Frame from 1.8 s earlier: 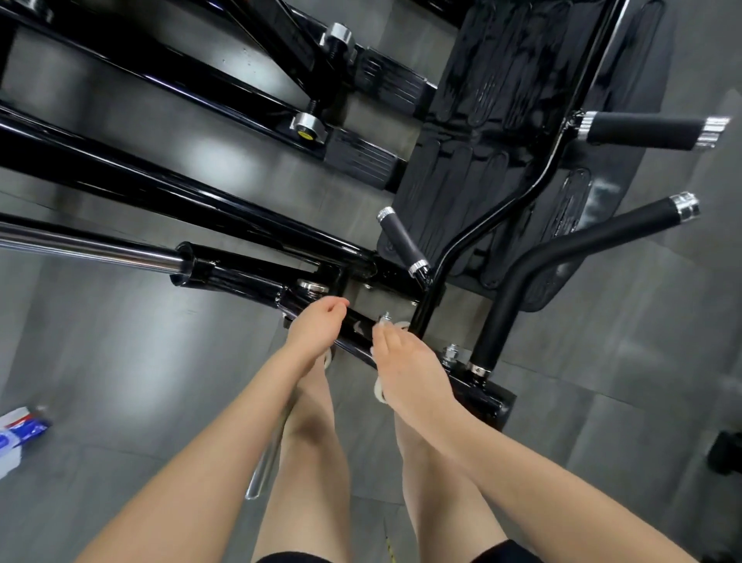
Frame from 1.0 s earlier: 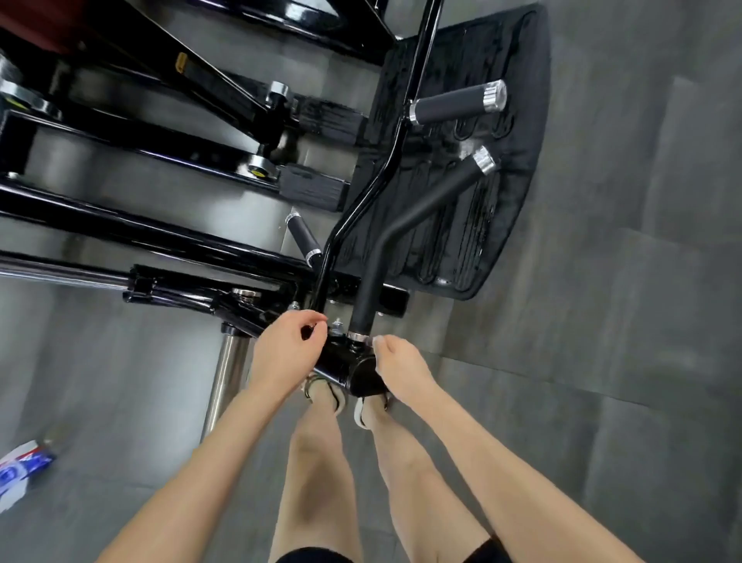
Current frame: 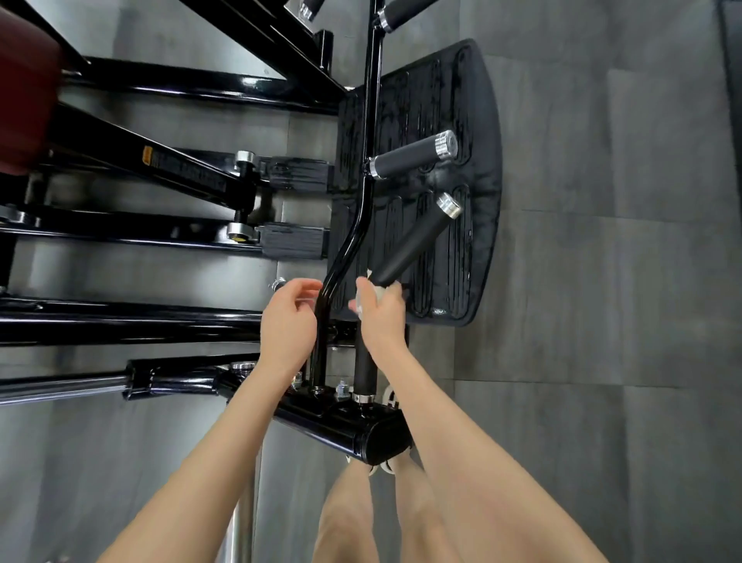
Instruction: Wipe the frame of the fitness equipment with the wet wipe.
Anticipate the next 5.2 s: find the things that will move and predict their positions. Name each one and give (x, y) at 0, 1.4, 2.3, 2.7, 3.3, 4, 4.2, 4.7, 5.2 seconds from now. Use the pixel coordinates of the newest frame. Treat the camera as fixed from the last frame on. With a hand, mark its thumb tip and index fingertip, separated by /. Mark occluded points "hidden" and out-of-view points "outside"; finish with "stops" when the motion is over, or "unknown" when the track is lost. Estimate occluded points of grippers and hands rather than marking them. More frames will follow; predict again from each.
white wet wipe: (369, 297) (386, 156) (401, 213) (371, 155) (353, 133) (378, 108) (372, 131) (372, 120) (410, 34)
left hand: (299, 305)/(322, 285) (392, 227)/(399, 221) (334, 260)/(334, 248) (344, 199)/(347, 193) (349, 177)/(352, 174) (368, 141)/(354, 147) (369, 148)/(357, 144) (364, 148)/(356, 143) (366, 109)/(355, 106)
right hand: (358, 278)/(368, 287) (405, 157)/(390, 143) (357, 213)/(357, 216) (353, 140)/(352, 153) (347, 131)/(337, 128) (381, 117)/(364, 99) (375, 123)/(362, 117) (379, 104)/(367, 104) (420, 4)/outside

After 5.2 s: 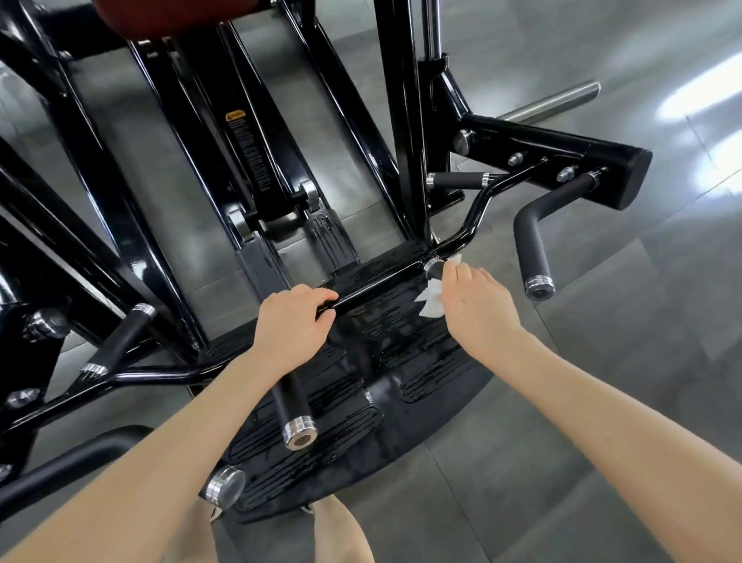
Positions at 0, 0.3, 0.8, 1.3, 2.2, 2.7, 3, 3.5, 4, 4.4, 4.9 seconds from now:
white wet wipe: (432, 298) (433, 295) (433, 297) (492, 283) (575, 306) (517, 265) (521, 260) (520, 258) (540, 195) (521, 208) (532, 246)
left hand: (332, 303)/(337, 287) (334, 319)/(334, 290) (305, 320)/(317, 309) (347, 318)/(360, 305) (497, 319)/(507, 313) (498, 281)/(509, 277) (504, 257)/(508, 248) (518, 244)/(509, 237) (559, 236)/(524, 241) (526, 235)/(508, 246) (528, 225)/(498, 218)
right hand: (460, 293)/(456, 268) (463, 300)/(464, 284) (463, 305)/(463, 290) (509, 297)/(511, 274) (582, 293)/(589, 295) (533, 257)/(509, 252) (532, 254)/(503, 256) (535, 246)/(514, 266) (560, 197)/(551, 204) (543, 202)/(525, 213) (542, 240)/(515, 242)

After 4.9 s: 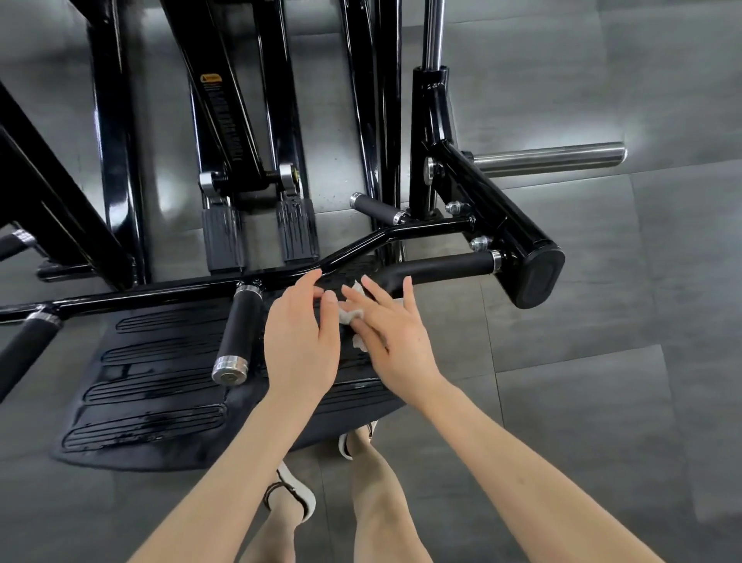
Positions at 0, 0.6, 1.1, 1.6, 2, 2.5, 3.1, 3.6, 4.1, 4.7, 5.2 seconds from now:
white wet wipe: (354, 313) (326, 249) (364, 230) (376, 242) (427, 231) (409, 216) (435, 203) (487, 191) (495, 258) (394, 257) (373, 275)
left hand: (328, 289)/(322, 268) (291, 239)/(300, 225) (303, 250)/(317, 239) (311, 262)/(334, 242) (321, 257)/(336, 247) (329, 256)/(338, 245) (341, 251)/(347, 243) (404, 261)/(402, 254) (404, 270)/(406, 255) (357, 288)/(371, 275) (334, 336)/(343, 316)
right hand: (359, 311)/(343, 301) (321, 242)/(334, 263) (367, 236)/(362, 247) (369, 229)/(373, 240) (415, 217)/(419, 221) (413, 214)/(422, 229) (440, 200)/(443, 213) (490, 199)/(481, 194) (507, 255)/(494, 254) (389, 286)/(372, 276) (384, 293)/(366, 293)

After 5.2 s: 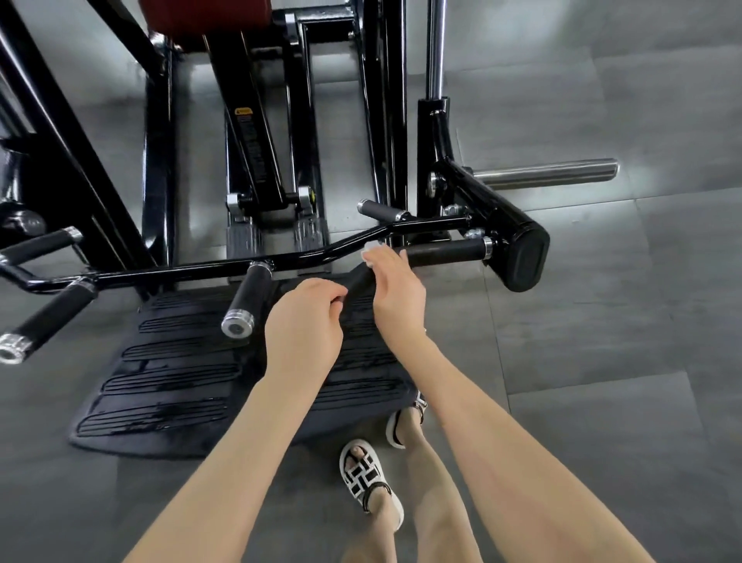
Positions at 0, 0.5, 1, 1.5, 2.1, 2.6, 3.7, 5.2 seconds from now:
white wet wipe: (371, 251) (353, 268) (376, 292) (502, 204) (497, 207) (484, 196) (451, 170) (450, 127)
left hand: (332, 297)/(341, 282) (269, 342)/(282, 316) (343, 322)/(348, 299) (430, 263)/(431, 253) (455, 197)/(455, 192) (450, 168)/(454, 164) (464, 172)/(452, 173) (437, 141)/(434, 136)
right hand: (380, 266)/(365, 268) (363, 285)/(344, 275) (397, 302)/(378, 290) (502, 212)/(494, 211) (501, 193)/(472, 204) (498, 183)/(465, 196) (467, 178)/(451, 172) (448, 126)/(449, 130)

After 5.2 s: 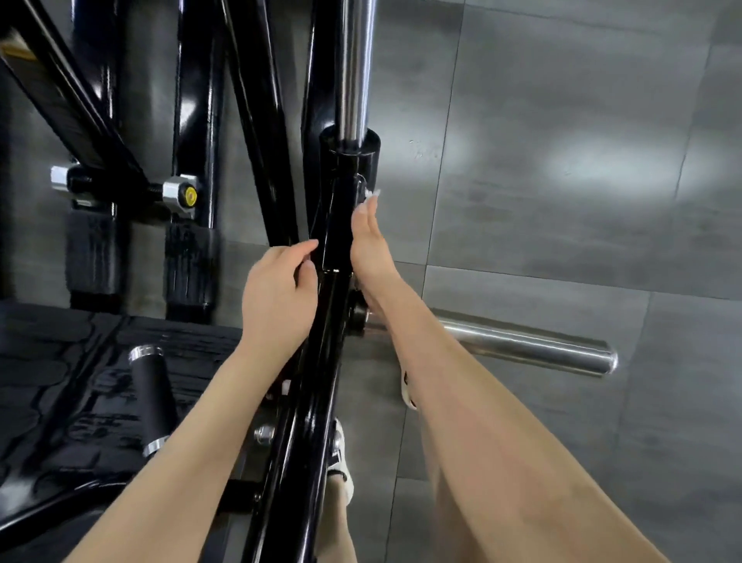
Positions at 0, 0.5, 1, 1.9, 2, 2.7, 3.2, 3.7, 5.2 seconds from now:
white wet wipe: (371, 197) (378, 184) (372, 236) (356, 272) (344, 277) (309, 174) (310, 301) (307, 352) (327, 482)
left hand: (307, 259)/(315, 234) (340, 226)/(326, 184) (340, 225)/(327, 180) (248, 289)/(262, 253) (239, 297)/(253, 259) (215, 295)/(222, 266) (214, 316)/(221, 286) (253, 480)/(262, 436) (282, 391)/(303, 358)
right hand: (359, 205)/(375, 194) (382, 173)/(359, 187) (388, 176)/(355, 196) (355, 269)/(351, 281) (342, 279)/(339, 285) (284, 238)/(322, 226) (316, 339)/(300, 315) (300, 401)/(283, 363) (328, 516)/(323, 484)

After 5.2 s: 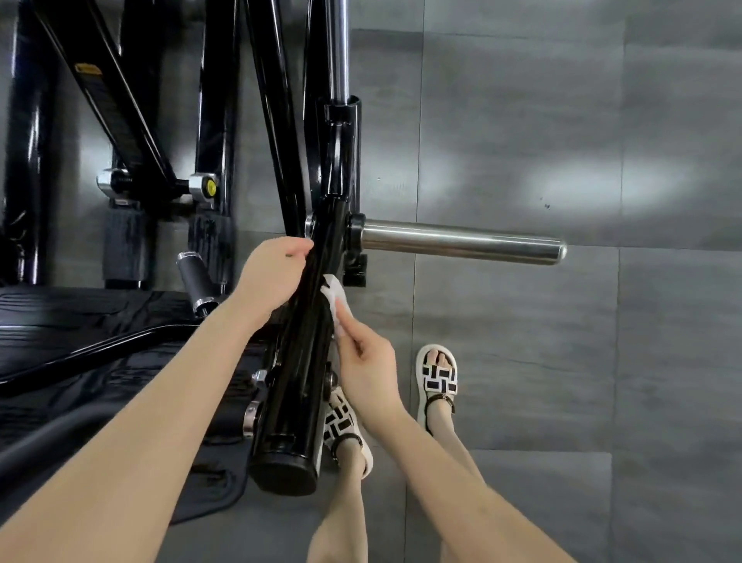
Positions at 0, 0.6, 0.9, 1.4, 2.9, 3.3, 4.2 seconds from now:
white wet wipe: (335, 297) (331, 381) (330, 416) (287, 427) outside outside hidden
left hand: (298, 252)/(312, 237) (288, 302)/(313, 276) (246, 379)/(291, 342) (138, 511)/(190, 461) (129, 44)/(149, 5) outside outside
right hand: (338, 329)/(332, 295) (331, 409)/(315, 385) (330, 447)/(318, 435) (313, 466)/(286, 437) outside outside unknown

